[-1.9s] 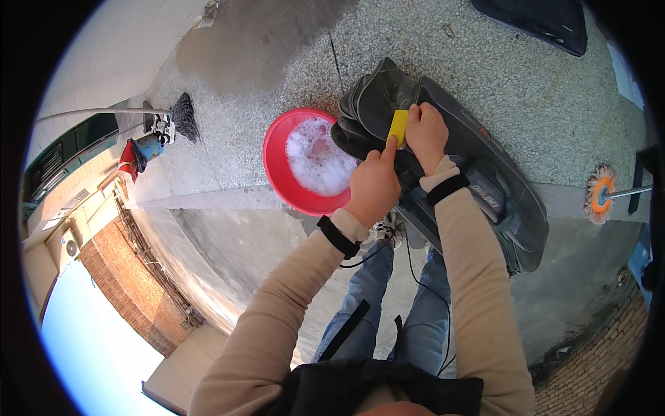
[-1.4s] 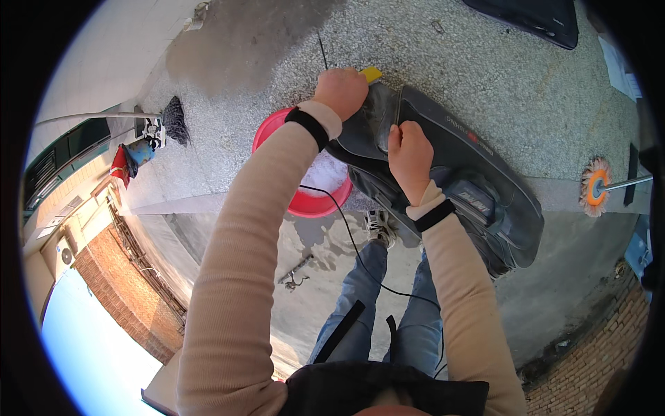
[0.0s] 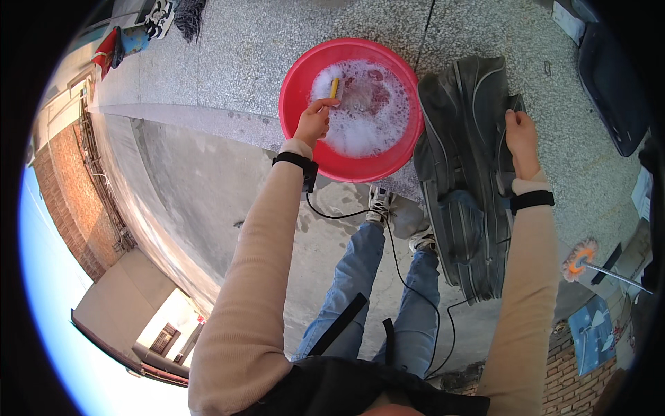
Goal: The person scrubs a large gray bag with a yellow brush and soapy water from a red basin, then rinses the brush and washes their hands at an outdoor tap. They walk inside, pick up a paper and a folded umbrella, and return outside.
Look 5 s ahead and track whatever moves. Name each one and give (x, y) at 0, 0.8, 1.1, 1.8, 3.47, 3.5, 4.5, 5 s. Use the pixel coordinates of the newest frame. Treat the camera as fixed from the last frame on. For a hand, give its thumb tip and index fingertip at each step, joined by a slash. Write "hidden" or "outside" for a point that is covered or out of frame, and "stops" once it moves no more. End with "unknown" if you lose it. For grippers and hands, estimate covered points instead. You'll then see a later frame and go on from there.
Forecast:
yellow scrub brush: (335, 89) (306, 67) (496, 152) (518, 118) (323, 97) (316, 100) (321, 112) (266, 154)
large gray bag: (468, 172) (482, 176) (484, 177) (494, 185) (476, 178) stops
red plastic basin: (351, 109) (351, 109) (351, 109) (351, 109) (351, 109) (351, 109) (343, 113) (274, 197)
left hand: (326, 110)/(336, 102) (307, 97)/(319, 93) (453, 172)/(468, 178) (496, 136)/(499, 143) (328, 110)/(337, 109) (326, 113)/(335, 113) (317, 136)/(315, 127) (268, 178)/(262, 166)
right hand: (509, 109)/(509, 122) (531, 139)/(524, 149) (526, 140)/(516, 146) (515, 141)/(510, 154) (517, 151)/(512, 150) (505, 166)/(501, 165) (378, 167)/(383, 160) (363, 233)/(362, 226)

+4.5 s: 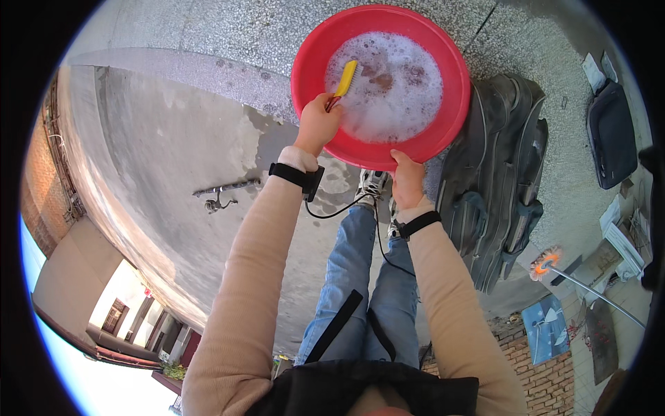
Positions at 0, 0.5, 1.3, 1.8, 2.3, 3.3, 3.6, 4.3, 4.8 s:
yellow scrub brush: (347, 79) (283, 115) (219, 368) (244, 364) (331, 382) (280, 370) (283, 364) (261, 366) (250, 352)
red plastic basin: (380, 87) (329, 173) (239, 356) (179, 328) (129, 299) (156, 319) (166, 324) (176, 330) (180, 333)
left hand: (338, 105)/(334, 94) (281, 146)/(272, 130) (224, 377)/(218, 370) (253, 370)/(247, 366) (332, 384)/(336, 381) (280, 371)/(283, 368) (281, 364)/(284, 362) (261, 366)/(261, 365) (248, 352)/(250, 351)
right hand: (394, 152)/(399, 144) (405, 228)/(402, 219) (305, 368)/(306, 367) (215, 367)/(215, 362) (150, 339)/(147, 334) (155, 325)/(153, 322) (161, 327)/(160, 324) (172, 331)/(171, 328) (176, 335)/(175, 333)

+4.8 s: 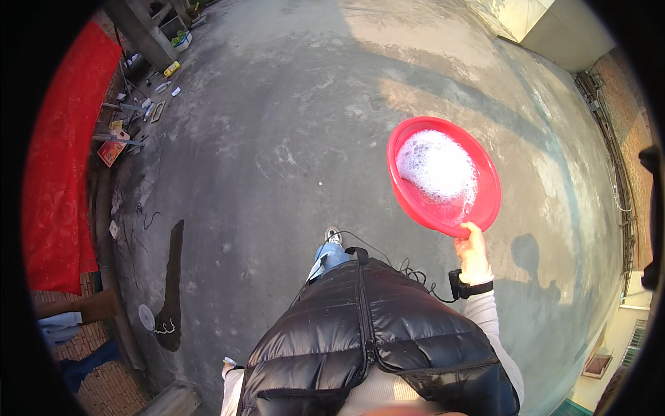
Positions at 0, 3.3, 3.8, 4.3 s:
yellow scrub brush: (229, 361) (364, 123) (328, 80) (208, 73)
red plastic basin: (444, 177) hidden (258, 1) outside
left hand: (229, 357)/(231, 361) (368, 117)/(375, 122) (328, 76)/(335, 80) (211, 70)/(214, 74)

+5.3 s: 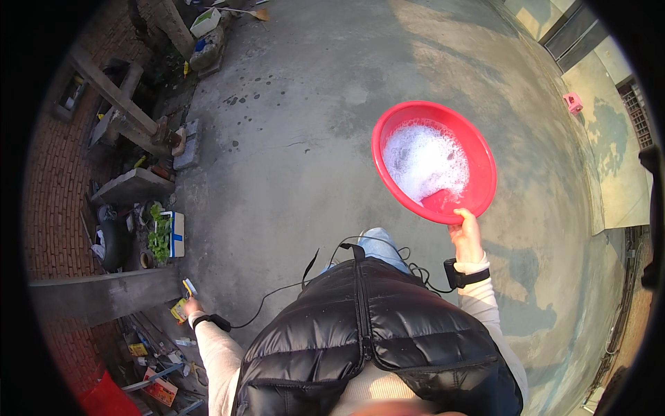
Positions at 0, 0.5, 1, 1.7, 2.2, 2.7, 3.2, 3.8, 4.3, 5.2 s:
yellow scrub brush: (190, 288) (212, 241) (215, 76) (269, 43) (279, 5) outside outside outside outside outside
red plastic basin: (434, 162) (411, 57) (417, 17) outside outside outside outside outside outside outside
left hand: (192, 297)/(194, 302) (216, 238)/(210, 245) (216, 79)/(215, 87) (272, 40)/(266, 46) (281, 3)/(276, 6) outside outside outside outside outside
right hand: (457, 211)/(460, 206) (434, 80)/(436, 80) (431, 30)/(435, 31) outside outside outside outside outside outside outside

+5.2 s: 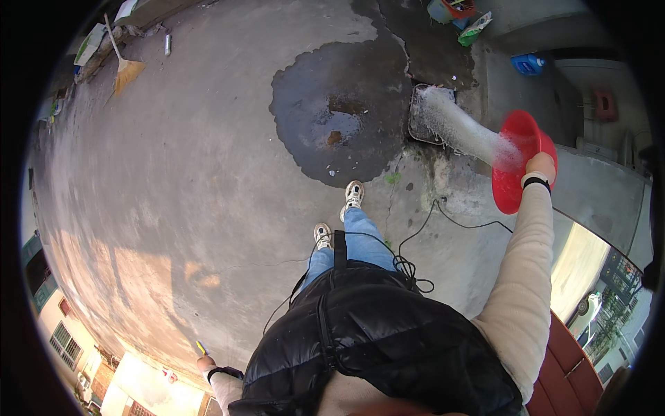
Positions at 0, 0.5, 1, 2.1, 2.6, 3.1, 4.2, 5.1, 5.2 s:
yellow scrub brush: (201, 348) (231, 363) (172, 297) (112, 270) (92, 246) (58, 200) hidden hidden hidden
red plastic basin: (523, 161) (517, 168) (352, 106) (114, 79) (90, 83) (63, 85) hidden hidden hidden
left hand: (202, 351)/(204, 355) (230, 366)/(234, 370) (176, 304)/(179, 306) (113, 273)/(117, 275) (92, 244)/(95, 247) (58, 202)/(60, 203) unknown
right hand: (539, 160)/(544, 163) (538, 180)/(539, 186) (364, 98)/(370, 103) (111, 71)/(112, 73) (87, 82)/(91, 83) (63, 82)/(63, 82) unknown

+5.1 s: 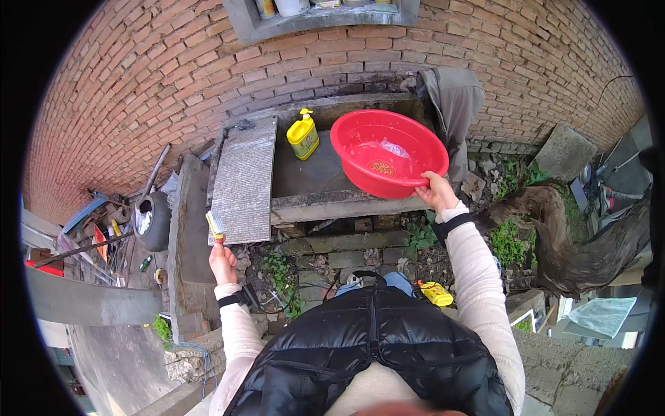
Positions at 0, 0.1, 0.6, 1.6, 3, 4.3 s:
yellow scrub brush: (215, 226) (223, 204) (242, 198) (322, 133) (400, 120) (400, 114)
metal tap handle: (417, 80) (417, 80) (417, 80) (394, 74) (408, 86) (408, 86)
left hand: (215, 246)/(222, 247) (222, 223)/(229, 227) (241, 215)/(249, 215) (313, 143)/(321, 147) (391, 124)/(393, 122) (402, 113)/(405, 113)
right hand: (423, 175)/(421, 174) (414, 158)/(413, 159) (400, 166)/(399, 167) (401, 74)/(396, 74) (435, 149)/(431, 147) (441, 177)/(439, 175)

